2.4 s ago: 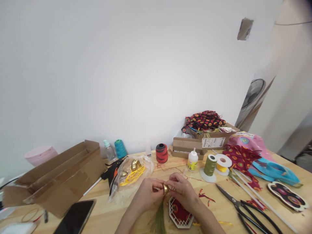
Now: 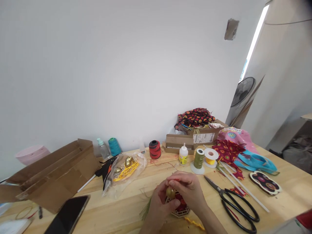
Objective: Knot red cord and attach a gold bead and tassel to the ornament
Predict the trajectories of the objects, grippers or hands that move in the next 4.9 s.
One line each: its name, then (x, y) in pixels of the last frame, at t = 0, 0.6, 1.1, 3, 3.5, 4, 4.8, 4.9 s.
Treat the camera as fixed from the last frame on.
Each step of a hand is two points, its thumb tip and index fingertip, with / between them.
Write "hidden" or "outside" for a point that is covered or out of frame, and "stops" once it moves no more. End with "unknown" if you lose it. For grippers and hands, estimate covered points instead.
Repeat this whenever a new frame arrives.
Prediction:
octagonal red ornament with lattice frame: (180, 205) (181, 211) (181, 213) (168, 201) stops
large gold bell bead: (170, 192) (171, 187) (171, 187) hidden hidden hidden (144, 187) (144, 187)
red cord: (169, 183) (173, 177) (171, 172) (165, 184) (168, 180) (155, 178) (152, 181) (151, 181)
left hand: (180, 199)/(177, 181) (176, 193)/(176, 176) (173, 188)/(174, 179) (153, 183)/(157, 184) (167, 184)/(171, 186) (158, 177)/(162, 181) (120, 175)/(123, 179) (121, 175)/(123, 179)
right hand: (169, 181)/(166, 181) (171, 172)/(169, 173) (168, 169)/(166, 173) (168, 182)/(169, 170) (172, 178)/(169, 170) (157, 174)/(150, 177) (157, 179)/(154, 184) (157, 179)/(154, 185)

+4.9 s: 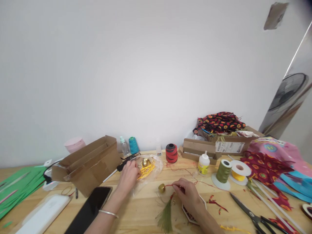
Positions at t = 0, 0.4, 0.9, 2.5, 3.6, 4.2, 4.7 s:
red cord: (169, 185) (169, 185) (169, 185) (175, 178) stops
left hand: (140, 173)/(141, 177) (139, 172)/(141, 173) (140, 173)/(141, 174) (144, 167)/(143, 164) (176, 172)/(177, 174) (176, 174)/(177, 180) (173, 172)/(175, 175)
right hand: (175, 184)/(171, 190) (175, 184)/(171, 190) (175, 185)/(171, 189) (179, 178)/(177, 180) (181, 176)/(179, 180) (177, 177)/(173, 180) (178, 177)/(176, 182)

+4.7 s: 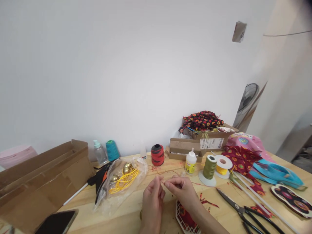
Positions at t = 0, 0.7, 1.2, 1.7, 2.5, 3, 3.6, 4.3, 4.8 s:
red cord: (163, 182) (165, 182) (167, 182) (167, 182) (167, 182) (167, 182) (167, 182) (165, 182) (174, 186)
dark scalloped ornament with white frame: (293, 200) (293, 200) (293, 200) (293, 200) (293, 200) (293, 200) (293, 200) (293, 200) (286, 188)
left hand: (159, 176)/(161, 180) (159, 177)/(160, 176) (165, 180)/(165, 177) (166, 181)/(168, 178) (167, 181)/(169, 178) (168, 183)/(170, 179) (168, 182)/(167, 182) (167, 180)/(167, 188) (165, 178)/(165, 181)
right hand: (165, 182)/(163, 188) (168, 182)/(166, 187) (170, 182)/(169, 188) (170, 182)/(170, 190) (171, 182)/(170, 189) (170, 181)/(167, 187) (169, 180)/(165, 184) (167, 183)/(164, 185) (262, 179)/(268, 177)

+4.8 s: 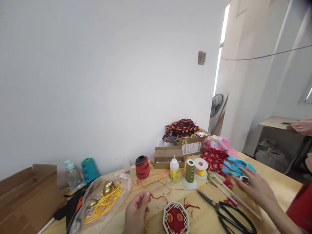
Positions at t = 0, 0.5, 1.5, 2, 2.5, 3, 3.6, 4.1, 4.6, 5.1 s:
red cord: (159, 197) (158, 197) (158, 197) (151, 197) (151, 200) (150, 199) (152, 197) (153, 195) (153, 196) (155, 187)
dark scalloped ornament with white frame: (245, 179) (231, 151) (190, 134) stops
left hand: (149, 191)/(150, 194) (149, 191)/(149, 195) (150, 191)/(151, 195) (148, 190)/(150, 198) (148, 191)/(150, 198) (146, 190)/(149, 194) (150, 194)/(151, 194) (152, 194)/(155, 189) (153, 195)/(155, 196) (132, 209)/(132, 196)
right hand: (229, 175)/(233, 172) (224, 151)/(226, 149) (171, 171)/(166, 169) (151, 201)/(148, 207) (149, 204)/(143, 207) (152, 203)/(147, 200) (151, 199)/(149, 203) (152, 197)/(151, 205) (152, 199)/(150, 202) (156, 189)/(155, 193)

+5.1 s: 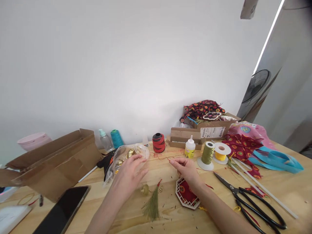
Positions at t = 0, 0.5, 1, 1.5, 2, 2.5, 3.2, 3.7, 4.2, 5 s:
large gold bell bead: (145, 189) (146, 170) (162, 160) (164, 161) (164, 161) (164, 161) (165, 162) (168, 165) (165, 167) (165, 167)
red cord: (169, 159) (166, 164) (169, 165) (168, 164) (168, 165) (168, 163) (161, 164) (164, 162) (163, 164) (162, 166)
left hand: (148, 171)/(148, 162) (150, 173)/(148, 165) (160, 162)/(162, 159) (162, 162)/(162, 159) (161, 162)/(162, 160) (164, 162)/(163, 158) (167, 165)/(164, 158) (163, 165)/(167, 164) (163, 166)/(169, 165) (160, 167)/(165, 165)
right hand: (169, 161)/(168, 164) (168, 163)/(167, 166) (171, 164)/(170, 171) (171, 165)/(171, 172) (170, 166)/(171, 172) (170, 164)/(166, 164) (169, 167)/(165, 158) (168, 167)/(164, 163) (168, 167)/(164, 165) (167, 169)/(164, 165)

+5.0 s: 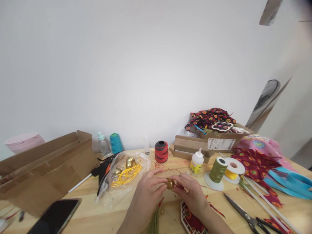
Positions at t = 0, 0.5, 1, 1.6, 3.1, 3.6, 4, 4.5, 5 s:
octagonal red ornament with lattice frame: (192, 220) (192, 220) (192, 220) (206, 228) outside outside outside outside (179, 233)
large gold bell bead: (170, 185) (170, 185) (178, 194) (193, 204) (218, 194) (246, 208) (213, 217) (183, 212) (184, 206)
red cord: (166, 183) (171, 181) (177, 179) (188, 184) (218, 158) (222, 162) (202, 180) (178, 183) (179, 180)
left hand: (165, 184)/(170, 182) (168, 179)/(173, 186) (173, 185)/(180, 191) (186, 176)/(189, 184) (195, 226)/(221, 216) outside unknown
right hand: (172, 186)/(168, 181) (172, 187)/(168, 184) (180, 182)/(176, 180) (193, 199)/(184, 199) (216, 152)/(204, 149) (216, 155)/(212, 170) (206, 178)/(203, 179) (174, 192)/(171, 183) (176, 192)/(175, 176)

